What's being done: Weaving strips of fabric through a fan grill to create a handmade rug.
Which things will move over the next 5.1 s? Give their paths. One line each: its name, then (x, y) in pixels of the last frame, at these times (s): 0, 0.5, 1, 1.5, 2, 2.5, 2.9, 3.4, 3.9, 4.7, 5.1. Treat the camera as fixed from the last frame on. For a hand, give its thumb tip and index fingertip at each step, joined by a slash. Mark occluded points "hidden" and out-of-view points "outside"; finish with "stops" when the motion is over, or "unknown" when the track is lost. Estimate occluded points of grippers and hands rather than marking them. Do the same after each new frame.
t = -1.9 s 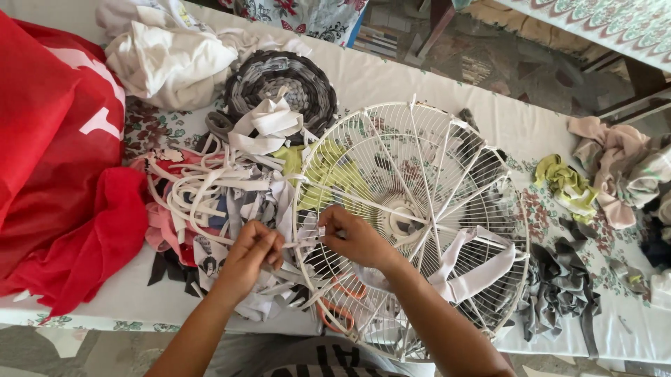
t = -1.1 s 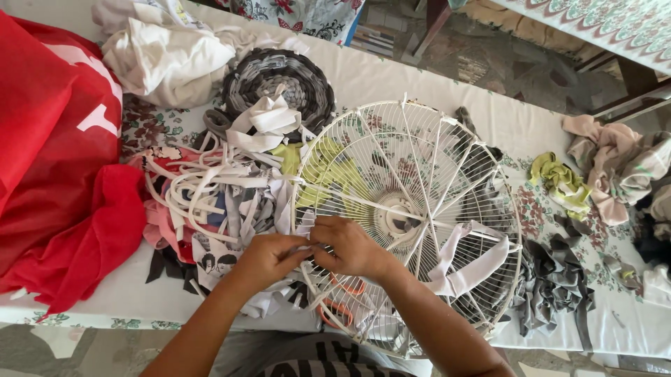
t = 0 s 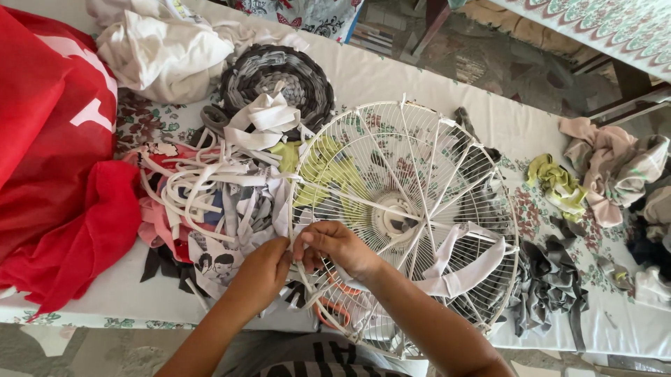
white wire fan grill: (404, 227) (404, 227) (404, 227) (404, 227) (404, 227) (404, 227) (404, 227) (403, 233) (403, 232) (423, 223) (417, 220)
long white fabric strip: (453, 283) (453, 283) (455, 289) (452, 286) (450, 287) (450, 281) (445, 280) (443, 285) (453, 220) (447, 227) (444, 229)
left hand: (287, 258)/(288, 253) (303, 257)/(278, 267) (285, 254)/(260, 267) (300, 252)/(303, 243) (302, 254)/(304, 250) (299, 259)/(301, 248) (299, 259)/(305, 251) (303, 266)/(304, 266) (299, 256)/(287, 213) (292, 230)/(283, 190) (310, 247)/(313, 219)
right hand: (303, 237)/(299, 254) (319, 213)/(339, 238) (311, 223)/(333, 243) (305, 244)/(315, 261) (303, 244)/(310, 266) (298, 266)/(318, 279) (315, 237)/(307, 258) (317, 276)/(338, 288) (480, 223)/(471, 227) (469, 238)/(464, 227) (498, 248)/(490, 243)

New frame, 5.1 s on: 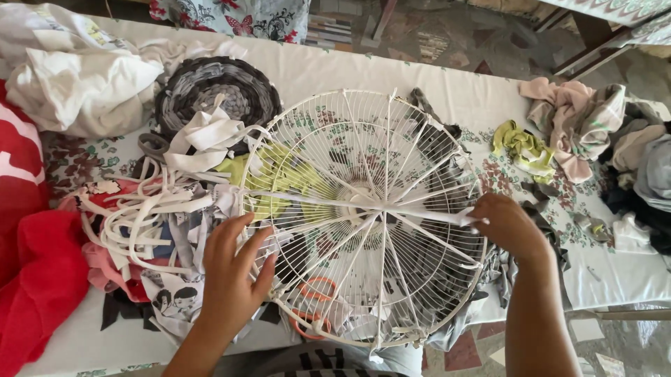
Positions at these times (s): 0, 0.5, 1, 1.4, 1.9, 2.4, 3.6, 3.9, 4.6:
white wire fan grill: (364, 216) (365, 216) (350, 198) (322, 192) (318, 182) (326, 185) (328, 182) (325, 180) (322, 177)
long white fabric strip: (419, 213) (393, 207) (374, 189) (395, 186) (345, 212) (366, 235) (376, 243) (392, 269) (367, 259)
left hand: (274, 257)/(270, 229) (295, 302)/(297, 313) (265, 264)/(252, 236) (221, 223)/(217, 200) (204, 199)/(189, 178) (365, 255)/(385, 236) (398, 251)/(398, 252) (402, 293)/(399, 271) (372, 279)/(378, 279)
right hand: (474, 223)/(467, 219) (393, 218)/(390, 218) (382, 192)/(369, 194) (413, 186)/(396, 191) (363, 266)/(372, 267) (392, 313)/(402, 316) (389, 299)/(399, 274) (408, 280)/(408, 275) (386, 296)/(378, 288)

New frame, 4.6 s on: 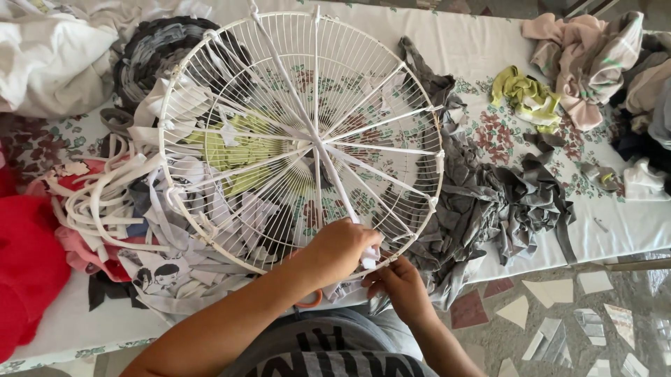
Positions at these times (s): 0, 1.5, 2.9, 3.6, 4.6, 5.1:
long white fabric strip: (359, 230) (362, 230) (361, 233) (369, 244) (388, 250) (373, 217)
left hand: (363, 250)/(369, 250) (374, 241)/(365, 239) (367, 275)/(359, 247) (354, 267)/(365, 248) (376, 270)/(365, 254) (366, 247)/(372, 256)
right hand: (381, 266)/(372, 259) (383, 269)/(378, 257) (379, 266)/(375, 264) (374, 269)/(372, 266) (441, 253)/(441, 246) (398, 187)/(390, 179)

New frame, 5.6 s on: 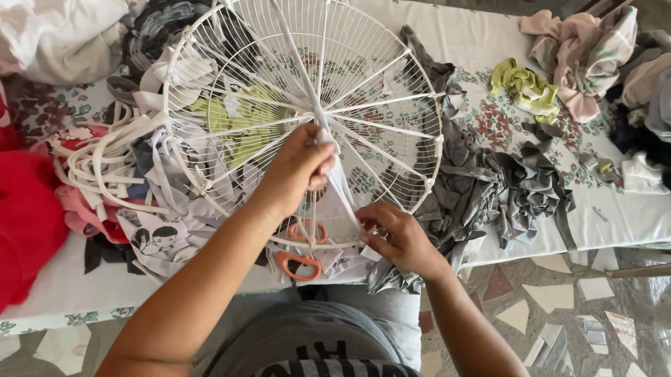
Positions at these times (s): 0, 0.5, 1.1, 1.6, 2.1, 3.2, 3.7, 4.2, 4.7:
white wire fan grill: (303, 118) (304, 122) (309, 125) (314, 122) (322, 133) (322, 134) (316, 131) (326, 134) (326, 134)
long white fabric strip: (338, 188) (332, 158) (341, 184) (362, 220) (362, 197) (315, 204) (314, 217) (327, 215) (329, 203)
left hand: (331, 141)/(330, 135) (284, 30)/(298, 19) (338, 119)/(334, 125) (353, 249)/(359, 229) (376, 259)/(358, 255) (369, 267)/(367, 266) (374, 263)/(378, 252) (370, 245)/(375, 237) (370, 228)/(368, 232)
right hand: (360, 235)/(354, 219) (355, 239)/(357, 234) (356, 239)/(358, 236) (374, 281)/(374, 285) (361, 184)/(353, 189) (250, 151)/(231, 143) (341, 154)/(352, 154) (349, 180)/(354, 178) (348, 159)/(354, 164)

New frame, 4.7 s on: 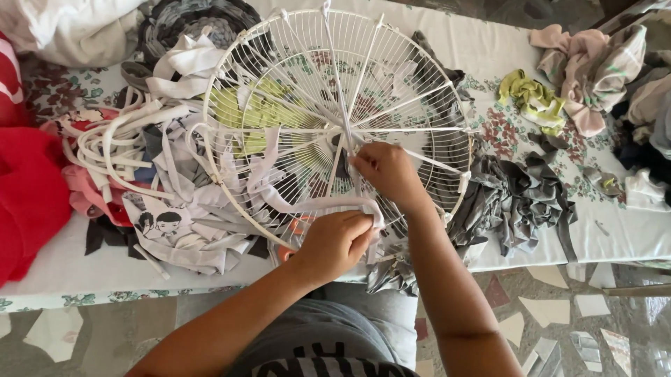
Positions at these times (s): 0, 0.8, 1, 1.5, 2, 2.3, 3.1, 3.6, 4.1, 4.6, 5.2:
white wire fan grill: (338, 134) (338, 134) (338, 134) (337, 136) (342, 139) (338, 127) (341, 121) stops
long white fabric strip: (335, 203) (340, 200) (339, 198) (340, 187) (353, 172) (350, 158) (409, 132) (325, 165) (332, 170) (325, 173) (323, 176)
left hand: (376, 230)/(373, 234) (374, 231)/(360, 244) (373, 229)/(360, 242) (368, 210)/(365, 227) (377, 189)/(374, 191) (384, 188)/(379, 185) (354, 247)/(359, 235) (350, 234)/(350, 229) (348, 230)/(348, 233) (337, 226)/(346, 208) (341, 222)/(340, 218)
right hand: (356, 161)/(362, 167) (356, 131)/(354, 124) (362, 166)/(365, 167) (359, 203)/(377, 207) (366, 215)/(381, 219) (377, 220)/(377, 216) (463, 43)/(449, 49) (353, 165)/(349, 169) (357, 214)/(353, 185) (370, 193)/(355, 190) (342, 225)/(336, 213)

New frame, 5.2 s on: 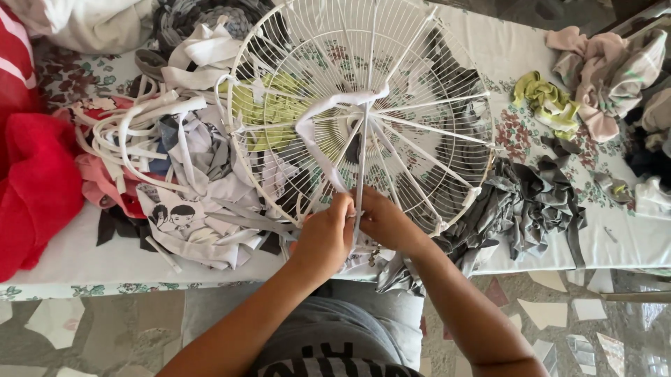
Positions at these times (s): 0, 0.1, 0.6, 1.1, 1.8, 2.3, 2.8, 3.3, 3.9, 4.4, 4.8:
long white fabric strip: (333, 171) (337, 166) (420, 212) (384, 219) (364, 203) (361, 201) (357, 196) (364, 210) (424, 158) (405, 181) (394, 225)
left hand: (351, 218)/(350, 214) (353, 218)/(352, 211) (352, 215)/(349, 203) (353, 216)/(354, 210) (362, 216)/(358, 205) (361, 215)/(362, 196) (358, 210)/(363, 177) (364, 215)/(373, 199) (353, 219)/(364, 206) (353, 216)/(361, 200) (353, 215)/(357, 206)
right hand: (351, 221)/(344, 209) (359, 225)/(368, 221) (470, 224)/(471, 220) (415, 207)/(401, 187) (369, 224)/(369, 216) (342, 241)/(363, 235) (345, 237)/(359, 233) (364, 232)/(375, 241) (573, 46)/(565, 66) (358, 234)/(363, 218) (366, 277)/(371, 286)

